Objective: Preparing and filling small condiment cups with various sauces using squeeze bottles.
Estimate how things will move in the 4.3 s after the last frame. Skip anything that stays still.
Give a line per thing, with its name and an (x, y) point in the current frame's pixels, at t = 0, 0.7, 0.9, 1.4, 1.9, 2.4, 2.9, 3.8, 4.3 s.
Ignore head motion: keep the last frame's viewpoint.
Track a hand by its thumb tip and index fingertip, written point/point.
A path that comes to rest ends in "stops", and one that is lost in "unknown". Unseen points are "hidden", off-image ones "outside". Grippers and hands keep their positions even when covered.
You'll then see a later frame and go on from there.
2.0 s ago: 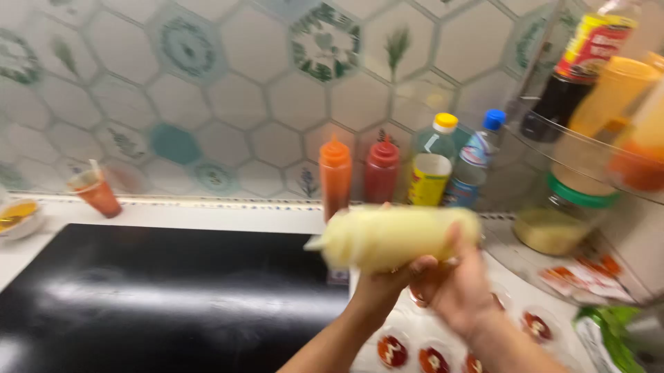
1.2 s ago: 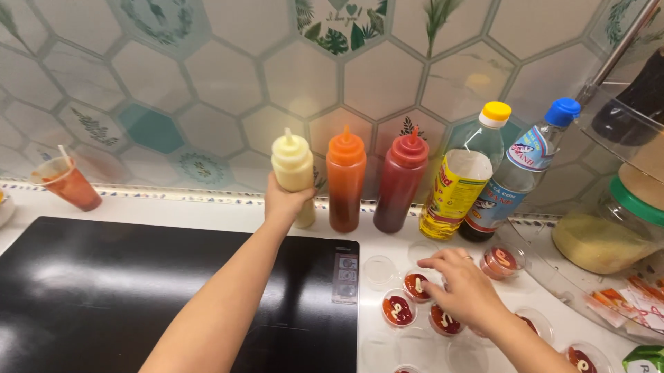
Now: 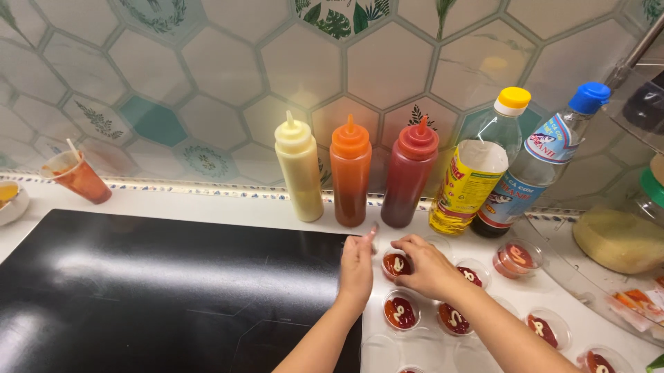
small plastic sauce cup: (396, 264) (396, 259) (395, 260) (398, 258) (387, 255) (376, 252) stops
small plastic sauce cup: (470, 276) (470, 276) (470, 276) (470, 276) (459, 271) (441, 270) (441, 262) (443, 264) (377, 239)
left hand: (368, 239)/(377, 240) (393, 257)/(392, 230) (392, 259)/(394, 231) (405, 265)/(400, 232) (413, 264)/(403, 235) (391, 243)/(401, 246) (440, 264)/(443, 236) (440, 271)/(441, 241) (390, 270)/(359, 217)
right hand: (396, 283)/(392, 244) (403, 256)/(399, 254) (401, 256)/(399, 255) (404, 259)/(402, 256) (444, 283)/(468, 253) (431, 281)/(446, 250) (448, 275)/(447, 244) (446, 262)/(442, 258) (391, 241)/(388, 238)

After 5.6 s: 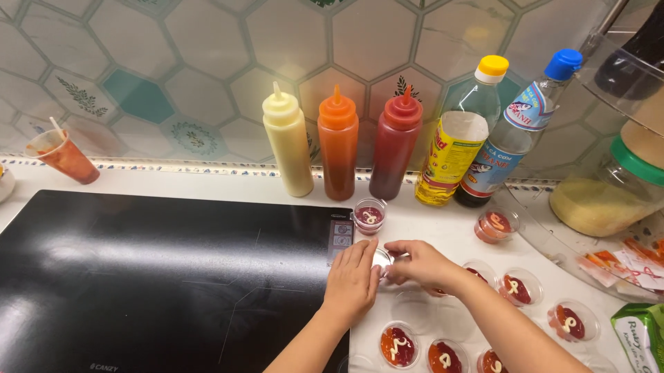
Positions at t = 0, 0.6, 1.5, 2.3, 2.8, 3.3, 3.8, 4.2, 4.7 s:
small plastic sauce cup: (382, 265) (382, 265) (454, 230) stops
small plastic sauce cup: (437, 291) (437, 285) (437, 276) (407, 272) (408, 275) (454, 219) stops
small plastic sauce cup: (477, 276) (477, 276) (477, 276) (477, 276) (477, 276) (477, 276) (483, 279) (437, 275) (429, 276)
left hand: (377, 269)/(373, 239) (379, 268)/(374, 239) (411, 293)/(402, 272) (402, 276)/(404, 242) (401, 283)/(405, 248) (434, 231)/(423, 216) (434, 258)/(430, 248) (396, 251)/(409, 243) (420, 279)/(423, 246)
right hand: (388, 272)/(382, 247) (389, 255)/(385, 258) (435, 294)/(428, 243) (414, 267)/(409, 262) (409, 271)/(407, 269) (463, 224)/(463, 222) (499, 299)/(465, 251) (420, 291)/(437, 253) (430, 273)/(424, 269)

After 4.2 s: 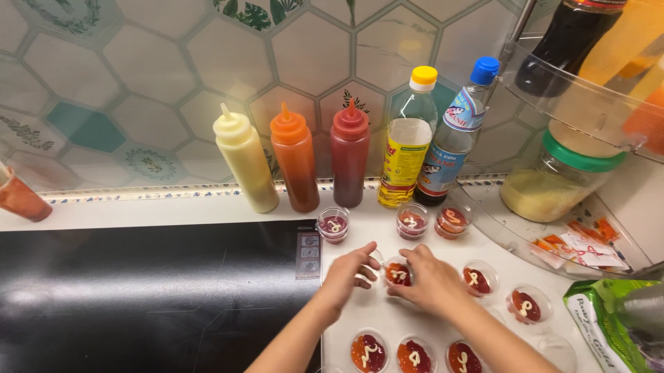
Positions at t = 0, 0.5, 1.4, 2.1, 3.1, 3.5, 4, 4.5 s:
small plastic sauce cup: (398, 273) (393, 273) (417, 206) (418, 211) stops
small plastic sauce cup: (477, 279) (477, 279) (477, 279) (479, 280) (394, 281) (396, 281) (397, 281) (475, 207)
left hand: (362, 254)/(376, 245) (387, 278)/(387, 247) (394, 221)/(396, 216) (389, 250)/(396, 247) (390, 280)/(392, 252) (389, 280)/(395, 253) (394, 281)/(396, 252) (407, 267)/(403, 249)
right hand: (388, 290)/(403, 252) (398, 272)/(394, 269) (433, 204)/(429, 205) (505, 289)/(454, 263) (397, 297)/(393, 267) (399, 275)/(393, 273) (399, 275)/(392, 275) (490, 211)/(485, 210)

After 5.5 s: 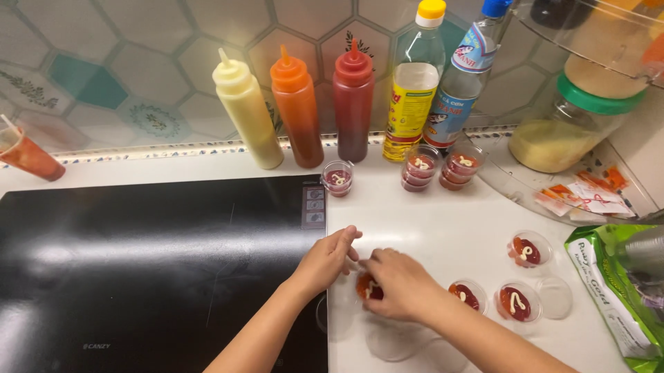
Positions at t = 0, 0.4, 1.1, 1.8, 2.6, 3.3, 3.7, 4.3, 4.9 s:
small plastic sauce cup: (370, 287) (403, 234) (406, 239) (389, 196) (385, 185) stops
small plastic sauce cup: (416, 302) (416, 302) (416, 302) (416, 302) (404, 259) (416, 241) (411, 235) (395, 201) (386, 175)
left hand: (353, 230)/(361, 238) (358, 216)/(376, 215) (402, 244)/(400, 213) (381, 229)/(372, 214) (347, 237)/(369, 250) (403, 250)/(403, 214) (414, 244)/(410, 212) (385, 228)/(361, 201) (392, 214)/(381, 197)
right hand: (369, 306)/(368, 269) (392, 247)/(407, 214) (413, 236)/(406, 231) (403, 198)/(400, 201) (396, 276)/(401, 232) (421, 264)/(421, 222) (423, 229)/(419, 228) (416, 204)/(414, 208) (425, 218)/(420, 205)

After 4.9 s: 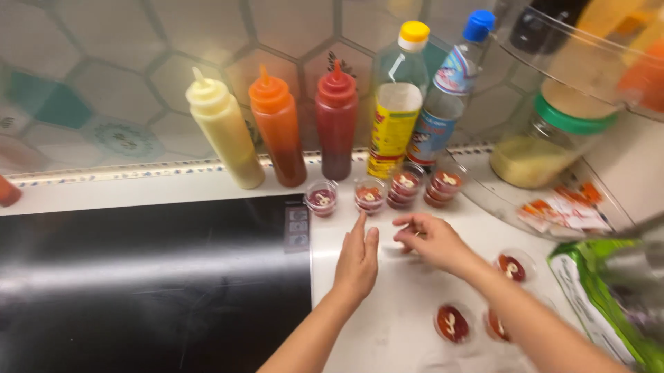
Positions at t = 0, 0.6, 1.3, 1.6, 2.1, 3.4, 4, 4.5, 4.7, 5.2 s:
small plastic sauce cup: (452, 323) (426, 289) (409, 268) (412, 272) (365, 193) (363, 182) stops
small plastic sauce cup: (498, 324) (498, 324) (498, 324) (498, 324) hidden (503, 314) (410, 279) (413, 277) (413, 277) (403, 164)
left hand: (375, 232)/(362, 214) (364, 258)/(394, 269) (408, 281)/(403, 248) (409, 283)/(406, 249) (369, 241)/(348, 214) (447, 296)/(446, 288) (399, 276)/(392, 242) (405, 274)/(402, 243) (404, 275)/(404, 245) (394, 256)/(387, 233)
right hand: (407, 235)/(401, 221) (426, 316)/(417, 261) (416, 269)/(409, 258) (417, 268)/(409, 263) (384, 198)/(379, 197) (489, 322)/(465, 279) (409, 298)/(409, 247) (416, 267)/(407, 266) (416, 268)/(410, 268) (422, 164)/(418, 165)

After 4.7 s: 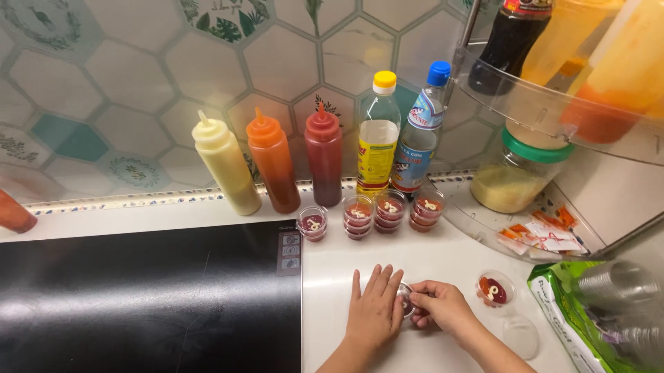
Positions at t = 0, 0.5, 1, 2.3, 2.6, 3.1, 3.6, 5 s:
small plastic sauce cup: (494, 289) (494, 289) (494, 289) (399, 308) (403, 308) (422, 256) (429, 199) (435, 206)
small plastic sauce cup: (405, 300) (393, 194) (394, 199) stops
stack of empty clear plastic cups: (620, 305) (620, 305) (620, 305) (620, 305) (620, 305) (620, 305) (620, 305) (372, 329)
left hand: (398, 300)/(397, 271) (385, 279)/(379, 258) (419, 301)/(413, 292) (393, 311)/(390, 279) (396, 315)/(396, 280) (386, 307)/(369, 275) (422, 307)/(427, 296) (354, 305)/(375, 304)
right hand: (411, 295)/(405, 295) (412, 194)/(410, 196) (482, 254)/(466, 228) (403, 308)/(397, 294) (406, 305)/(400, 299) (444, 259)/(436, 246) (449, 194)/(447, 194) (384, 292)/(382, 277)

